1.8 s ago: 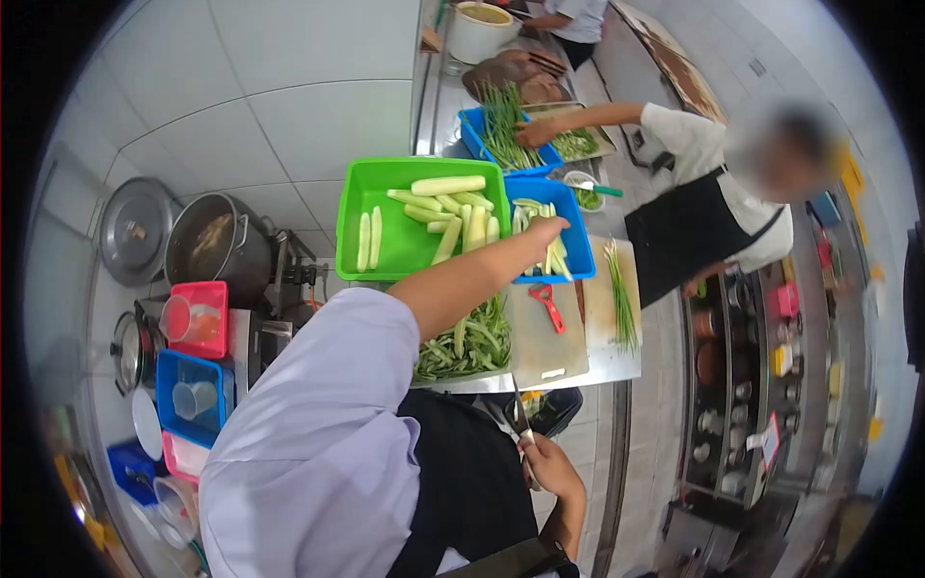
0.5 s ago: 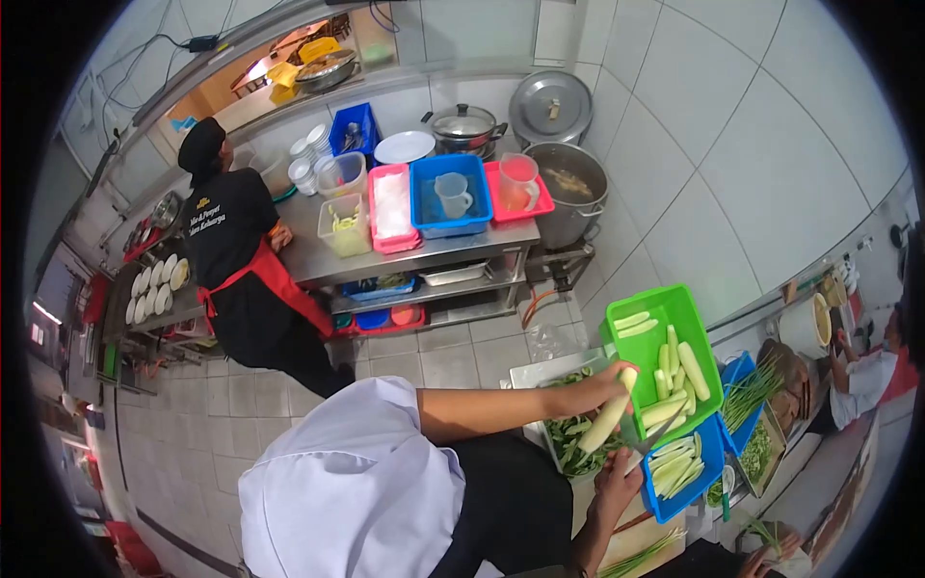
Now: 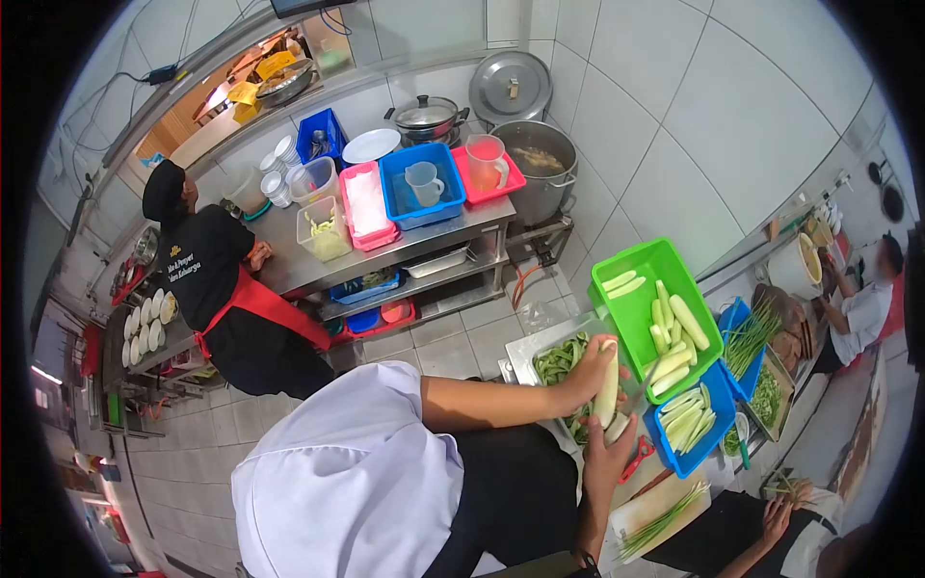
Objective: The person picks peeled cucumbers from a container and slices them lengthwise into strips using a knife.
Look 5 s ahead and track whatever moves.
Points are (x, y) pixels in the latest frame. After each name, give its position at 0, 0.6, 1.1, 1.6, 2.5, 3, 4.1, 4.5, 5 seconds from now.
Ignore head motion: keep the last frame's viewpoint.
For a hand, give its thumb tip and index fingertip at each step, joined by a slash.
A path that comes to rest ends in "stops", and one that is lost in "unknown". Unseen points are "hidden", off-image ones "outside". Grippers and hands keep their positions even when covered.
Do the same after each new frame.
white-handled knife: (624, 415) (593, 400) (601, 396) (623, 405) (655, 451) (651, 449) (638, 464) (634, 465) (628, 465)
peeled cucumber: (606, 384) (589, 328) (605, 323) (641, 327) (688, 399) (681, 399) (663, 436) (662, 436) (656, 443)
left hand: (612, 343)/(615, 342) (586, 278)/(593, 276) (596, 275)/(605, 273) (643, 280)/(653, 286) (700, 361)/(706, 367) (693, 364)/(696, 374) (675, 395)/(678, 410) (674, 398)/(676, 412) (671, 402)/(673, 419)
right hand: (594, 418)/(618, 407) (590, 420)/(583, 413) (594, 413)/(590, 416) (608, 428)/(608, 434) (640, 464)/(635, 471) (635, 465)/(630, 473) (633, 463)/(628, 472) (632, 463)/(630, 470) (625, 469)/(611, 481)

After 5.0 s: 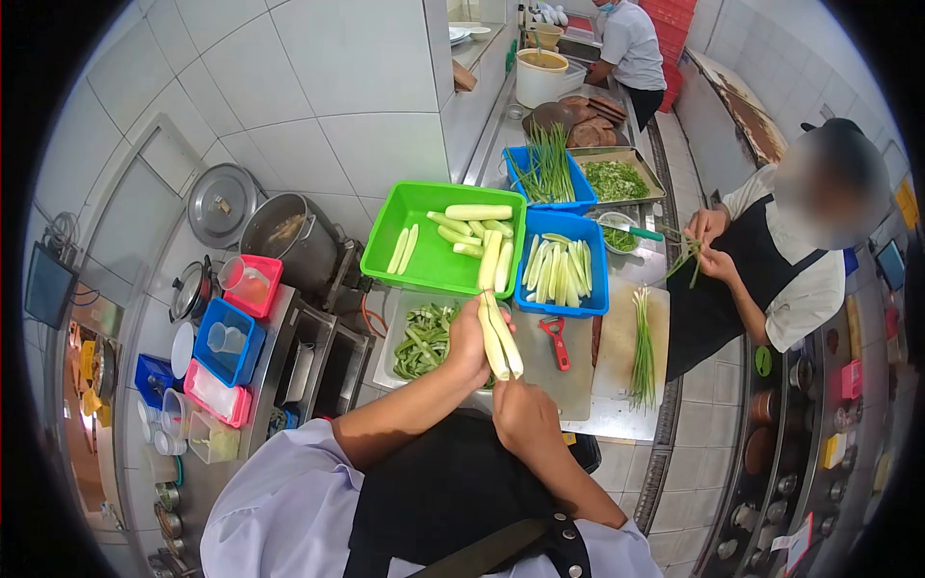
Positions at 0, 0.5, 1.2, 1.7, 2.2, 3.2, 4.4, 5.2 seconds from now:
white-handled knife: (504, 375) (504, 379) (516, 357) (551, 360) (598, 383) (548, 339) (456, 365) (448, 367)
peeled cucumber: (499, 338) (492, 336) (496, 351) (508, 353) (523, 362) (499, 326) (413, 296) (424, 315)
left hand: (480, 296)/(499, 303) (471, 294)/(491, 297) (511, 313)/(518, 307) (525, 342)/(526, 344) (536, 355)/(538, 349) (499, 305)/(486, 266) (381, 264)/(396, 247) (389, 279)/(405, 266)
right hand: (499, 383)/(507, 400) (496, 392)/(508, 392) (514, 379)/(529, 379) (553, 376)/(567, 382) (601, 398)/(605, 407) (543, 372)/(530, 383) (456, 392)/(463, 392) (445, 385)/(456, 390)

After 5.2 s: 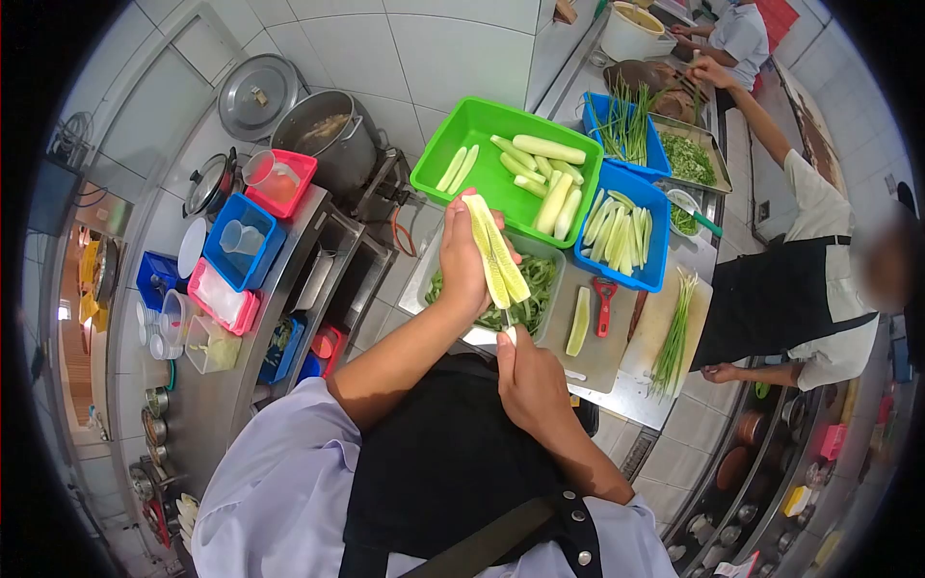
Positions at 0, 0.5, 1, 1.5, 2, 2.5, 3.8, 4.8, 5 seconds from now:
white-handled knife: (509, 318) (514, 320) (518, 322) (523, 324) (554, 344) (582, 362) (609, 347) (508, 299) (509, 296)
peeled cucumber: (494, 253) (515, 280) (526, 296) (537, 309) (546, 323) (582, 261) (614, 213) stops
peeled cucumber half: (578, 321) (578, 321) (578, 321) (578, 321) (578, 321) (578, 321) (567, 261) (470, 224) (474, 225)
left hand: (462, 203)/(481, 191) (469, 209)/(499, 208) (484, 228)/(513, 236) (494, 246)/(526, 255) (507, 260)/(531, 269) (575, 206)/(584, 217) (596, 234)/(598, 223) (440, 177)/(461, 167) (446, 178)/(466, 166)
right hand: (503, 339)/(510, 346) (513, 337)/(514, 343) (515, 345)/(523, 334) (517, 331)/(521, 318) (521, 334)/(527, 313) (582, 384)/(580, 397) (602, 381)/(600, 363) (508, 340)/(523, 324) (512, 341)/(526, 325)

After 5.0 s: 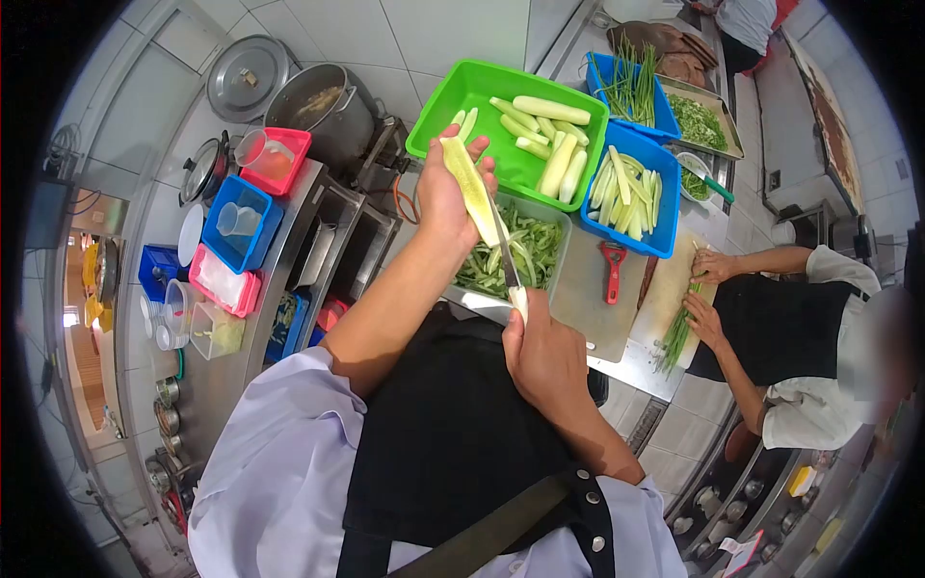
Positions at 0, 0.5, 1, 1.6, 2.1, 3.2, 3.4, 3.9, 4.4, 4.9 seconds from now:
white-handled knife: (509, 266) (522, 272) (521, 278) (519, 287) (531, 288) (537, 297) (530, 297) hidden hidden hidden
peeled cucumber half: (471, 191) (489, 199) (501, 221) (499, 222) (513, 221) (530, 231) (525, 227) (533, 238) (529, 235) (553, 257)
left hand: (438, 142)/(459, 129) (454, 152)/(476, 142) (472, 172)/(489, 166) (465, 177)/(490, 171) (478, 169)/(503, 165) (495, 169)/(519, 164) (488, 165)/(512, 161) (495, 170)/(521, 166) (491, 164)/(519, 160) (506, 182)/(545, 186)
right hand: (513, 315)/(528, 297) (515, 313)/(534, 303) (514, 316)/(531, 306) (515, 328)/(530, 316) (522, 327)/(541, 313) (524, 320)/(540, 310) (521, 319)/(539, 312) (522, 313)/(541, 306) (524, 326)/(541, 313) (539, 321)/(552, 314)

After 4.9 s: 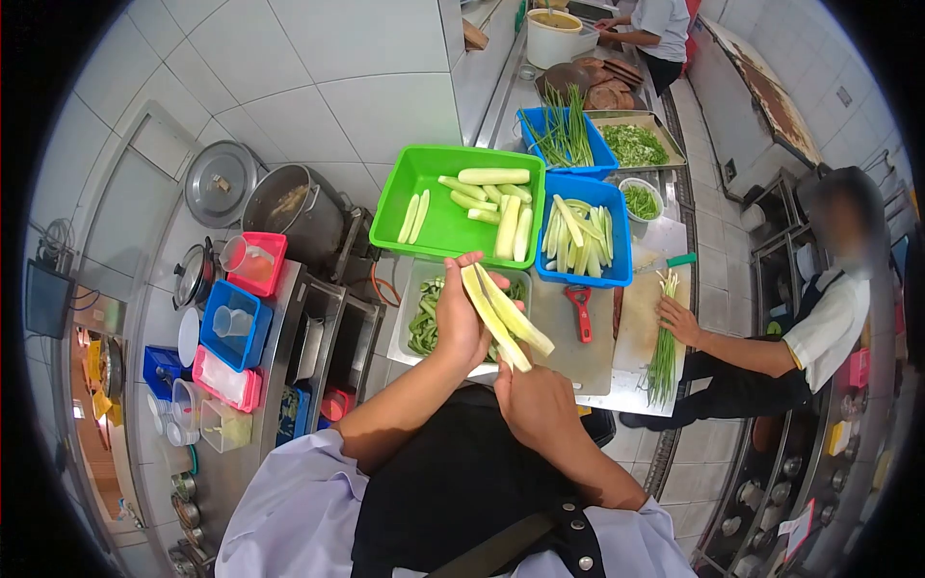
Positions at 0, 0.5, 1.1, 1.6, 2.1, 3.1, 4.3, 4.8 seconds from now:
white-handled knife: hidden (505, 353) (509, 349) hidden hidden (577, 426) (528, 442) (514, 458)
peeled cucumber half: (503, 314) (511, 323) (523, 330) (537, 336) (548, 337) (573, 240) hidden hidden
thick peeled cucumber: (507, 227) (507, 227) (507, 227) (507, 227) (507, 227) (507, 227) (510, 227) (498, 209)
left hand: (447, 259)/(484, 254) (458, 271)/(492, 278) (474, 273)/(506, 284) (498, 275)/(528, 288) (514, 275)/(541, 291) (596, 204)/(583, 191) (515, 232)/(503, 228) (500, 205)/(494, 197)
right hand: (500, 370)/(512, 363) (502, 371)/(517, 364) (509, 369)/(519, 356) (523, 366)/(532, 358) (539, 369)/(547, 361) (575, 457)/(578, 455) (509, 458)/(522, 460) (491, 471)/(502, 476)

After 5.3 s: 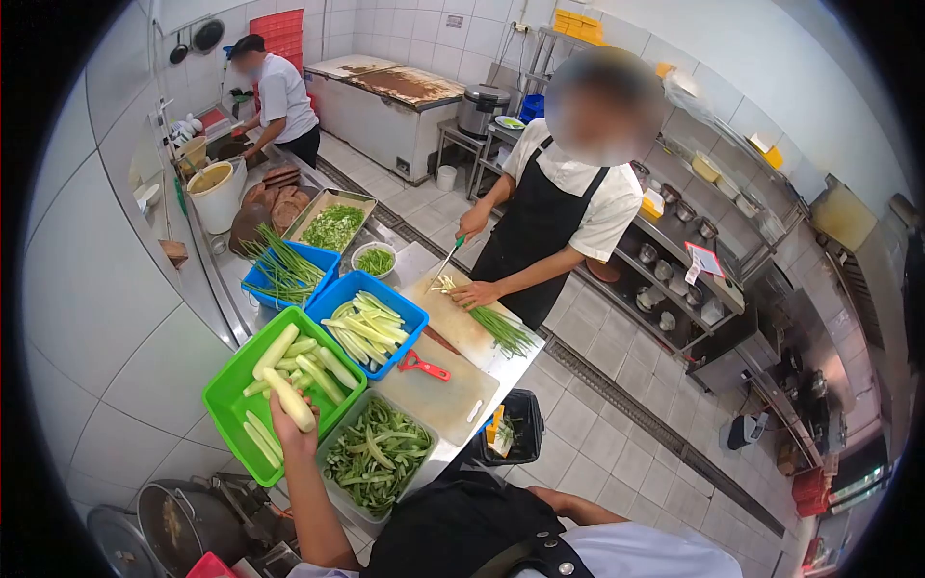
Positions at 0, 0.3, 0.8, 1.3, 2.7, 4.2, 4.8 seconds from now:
white-handled knife: (514, 460) (514, 448) (407, 428) (382, 465) (365, 465) (369, 461) (373, 469)
thick peeled cucumber: (289, 399) (331, 424) (343, 431) (310, 464) (304, 453) (322, 457) (306, 465)
left hand: (273, 388)/(290, 380) (319, 412)/(339, 401) (387, 429)/(362, 398) (311, 428)/(317, 421) (301, 411)/(321, 405) (318, 419)/(333, 414) (298, 417)/(318, 405)
right hand: (516, 513)/(506, 507) (514, 470)/(526, 465) (403, 465)/(409, 440) (401, 485)/(400, 476) (387, 491)/(398, 479) (383, 476)/(388, 467) (387, 488)/(398, 476)

